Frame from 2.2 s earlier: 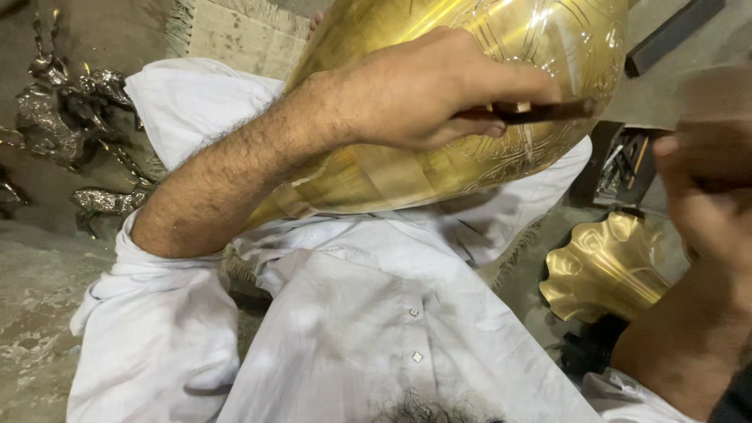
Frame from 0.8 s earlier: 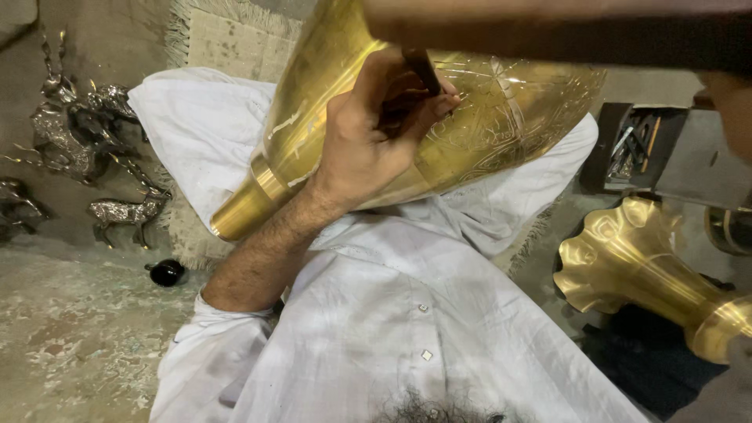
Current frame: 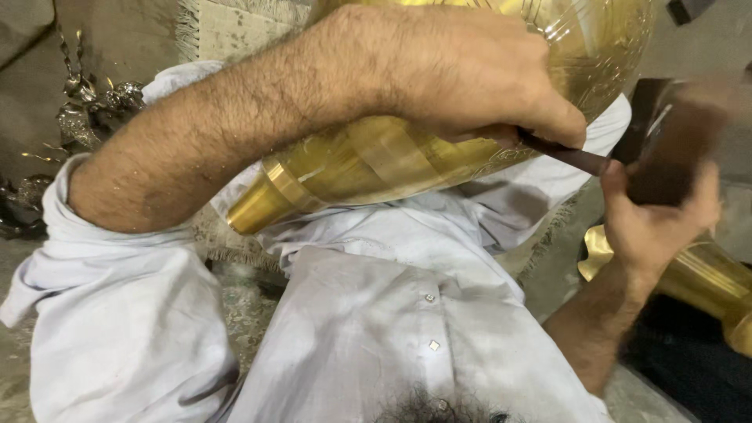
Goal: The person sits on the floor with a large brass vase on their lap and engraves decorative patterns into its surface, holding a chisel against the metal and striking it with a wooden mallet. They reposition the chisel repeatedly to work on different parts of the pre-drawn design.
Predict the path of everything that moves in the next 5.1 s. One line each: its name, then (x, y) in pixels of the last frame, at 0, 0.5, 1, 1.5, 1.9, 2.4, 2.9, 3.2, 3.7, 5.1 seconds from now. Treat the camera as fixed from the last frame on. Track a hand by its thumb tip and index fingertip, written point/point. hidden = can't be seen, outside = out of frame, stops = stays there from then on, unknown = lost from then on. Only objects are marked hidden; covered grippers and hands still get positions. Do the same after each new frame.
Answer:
dark metal chisel: (557, 152) (558, 147) (547, 177) (554, 159) (550, 116) (442, 92) (453, 90) (460, 89) (470, 87) (549, 132)
wooden mallet stick: (676, 147) (679, 210) (668, 243) (659, 204) (715, 176) (628, 65) (459, 92) (450, 73) outside (746, 152)
left hand: (527, 146)/(559, 138) (523, 150)/(555, 139) (507, 161)/(540, 174) (521, 151)/(546, 148) (515, 135)/(569, 105) (458, 113)/(451, 71) (437, 133)/(421, 116) (438, 129)/(433, 107) (467, 118)/(471, 77) (515, 127)/(581, 118)
right hand: (614, 162)/(658, 158) (619, 180)/(669, 182) (583, 179)/(618, 184) (593, 170)/(645, 172) (635, 158)/(681, 149) (650, 107)/(696, 74) (582, 66)/(565, 44) (600, 32)/outside (681, 30)/outside (651, 140)/(687, 130)

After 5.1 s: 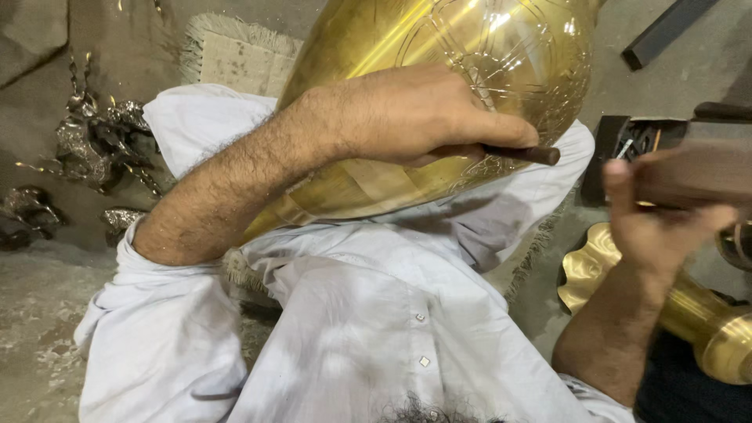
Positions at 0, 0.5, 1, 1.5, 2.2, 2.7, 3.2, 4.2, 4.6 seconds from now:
dark metal chisel: (511, 152) (453, 117) (400, 144) (411, 143) (504, 156) (516, 164) (511, 59) (485, 126) (452, 95)
wooden mallet stick: (693, 179) (605, 83) (543, 60) (510, 87) (649, 190) (663, 206) (602, 169) (630, 171) (677, 50)
left hand: (482, 147)/(538, 139) (454, 144)/(457, 97) (420, 153)/(397, 129) (412, 153)/(404, 131) (463, 154)/(517, 142) (472, 146)/(541, 160) (475, 113)/(519, 64) (456, 141)/(512, 115) (439, 123)/(451, 76)
right hand: (610, 167)/(641, 158) (617, 105)/(650, 85) (597, 95)/(626, 68) (593, 102)/(620, 74) (612, 172)/(644, 159) (574, 197)/(600, 197) (550, 192)/(581, 179) (600, 180)/(635, 169) (624, 106)/(616, 68)

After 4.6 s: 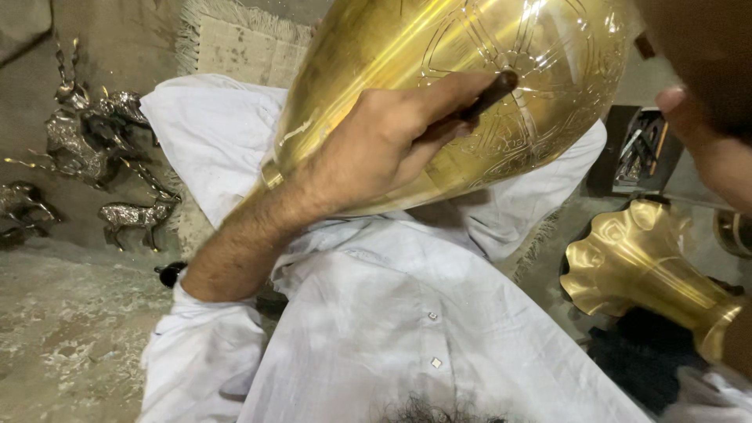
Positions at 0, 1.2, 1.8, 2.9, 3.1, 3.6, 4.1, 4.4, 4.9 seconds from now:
dark metal chisel: (484, 100) (416, 124) (514, 124) (401, 88) (464, 97) (529, 138) (538, 160) (531, 185) (561, 115)
wooden mallet stick: (711, 53) (511, 48) (671, 116) (635, 162) (637, 194) (632, 153) (653, 182) (667, 255) (654, 234)
left hand: (467, 129)/(485, 81) (434, 139)/(426, 114) (484, 147)/(537, 108) (406, 125)/(404, 79) (450, 133)/(463, 74) (504, 151)/(558, 118) (497, 154)/(552, 152) (499, 167)/(524, 175) (513, 134)/(568, 121)
right hand: (650, 109)/(644, 69) (606, 52)/outside (650, 143)/(679, 130) (539, 166)/(565, 157) (543, 183)/(573, 171) (582, 184)/(624, 172) (596, 194)/(636, 186) (580, 206)/(640, 214) (555, 201)/(590, 199)

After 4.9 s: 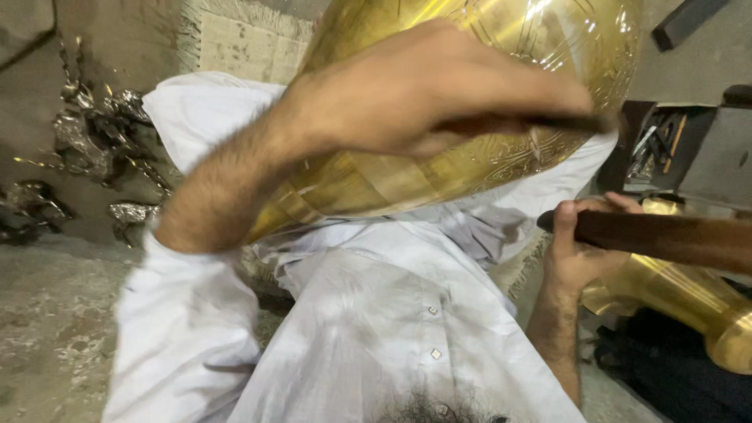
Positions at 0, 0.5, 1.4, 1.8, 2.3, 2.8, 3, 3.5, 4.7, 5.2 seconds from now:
dark metal chisel: (562, 121) (469, 115) (450, 141) (403, 85) (559, 99) (560, 100) (558, 101) (546, 94) (522, 77) (530, 66)
wooden mallet stick: (664, 237) (594, 151) (600, 102) (635, 105) (643, 142) (678, 101) outside (745, 98) (715, 23) outside
left hand: (512, 140)/(568, 127) (456, 149)/(461, 99) (460, 153)/(457, 124) (419, 112)/(415, 66) (515, 126)/(567, 85) (517, 129)/(569, 89) (517, 129)/(570, 93) (507, 123)/(563, 72) (499, 112)/(522, 56) (501, 108)/(528, 46)
right hand: (561, 202)/(598, 200) (545, 184)/(577, 175) (624, 151)/(666, 117) (622, 155)/(672, 124) (606, 166)/(651, 161) (659, 128)/(711, 115) (653, 128)/(706, 112) (688, 119)/(736, 101) (674, 74)/(709, 41) (700, 57)/(740, 24)

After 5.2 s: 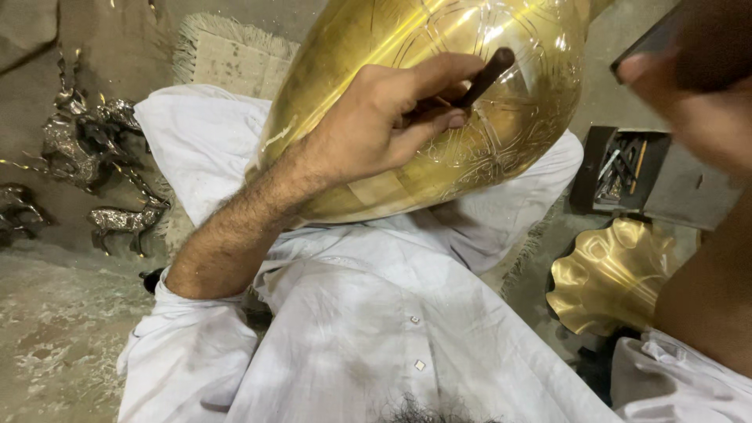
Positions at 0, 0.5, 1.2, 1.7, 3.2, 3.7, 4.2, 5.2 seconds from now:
dark metal chisel: (481, 82) (482, 91) (493, 104) (497, 126) (512, 117) (505, 116) (484, 101) (483, 133)
wooden mallet stick: (711, 47) (715, 46) (731, 92) (677, 112) (640, 129) (665, 126) (731, 93) (700, 142)
left hand: (460, 119)/(477, 64) (461, 124)/(487, 73) (465, 136)/(504, 87) (468, 144)/(520, 108) (479, 135)/(520, 106) (475, 136)/(513, 104) (461, 130)/(493, 80) (462, 156)/(504, 114)
right hand: (631, 82)/(660, 55) (620, 85)/(648, 60) (619, 109)/(648, 99) (619, 137)/(653, 118) (624, 159)/(646, 150) (634, 151)/(660, 142) (631, 114)/(671, 100) (621, 159)/(658, 141)

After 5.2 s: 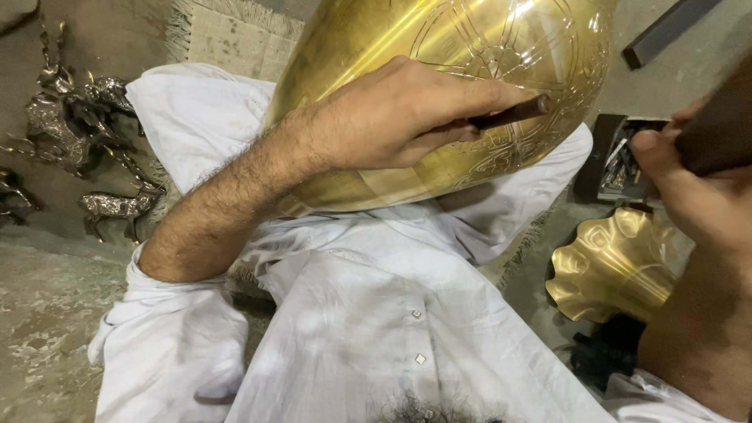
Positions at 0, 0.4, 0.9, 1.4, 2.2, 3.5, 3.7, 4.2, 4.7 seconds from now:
dark metal chisel: (508, 116) (491, 115) (439, 107) (483, 113) (506, 169) (174, 62) (184, 28) (413, 55) (568, 142)
wooden mallet stick: (723, 129) (643, 106) (593, 67) (689, 103) (599, 217) (587, 120) (586, 128) (576, 142) (570, 153)
large engraved brass vase: (432, 92) (432, 92) (432, 92) (432, 92) (432, 92) (477, 74) (483, 76) (500, 103) (500, 103)
left hand: (483, 141)/(533, 96) (461, 134)/(506, 91) (435, 134)/(437, 84) (464, 142)/(482, 97) (462, 151)/(516, 163) (197, 39)/(159, 14) (209, 17)/outside (417, 89)/(426, 42) (526, 150)/(576, 123)
right hand: (638, 146)/(677, 127) (638, 132)/(672, 108) (646, 114)/(674, 89) (628, 123)/(631, 112) (574, 177)/(610, 178) (553, 81)/(567, 74) (551, 92)/(568, 84) (544, 110)/(557, 111) (530, 138)/(550, 131)

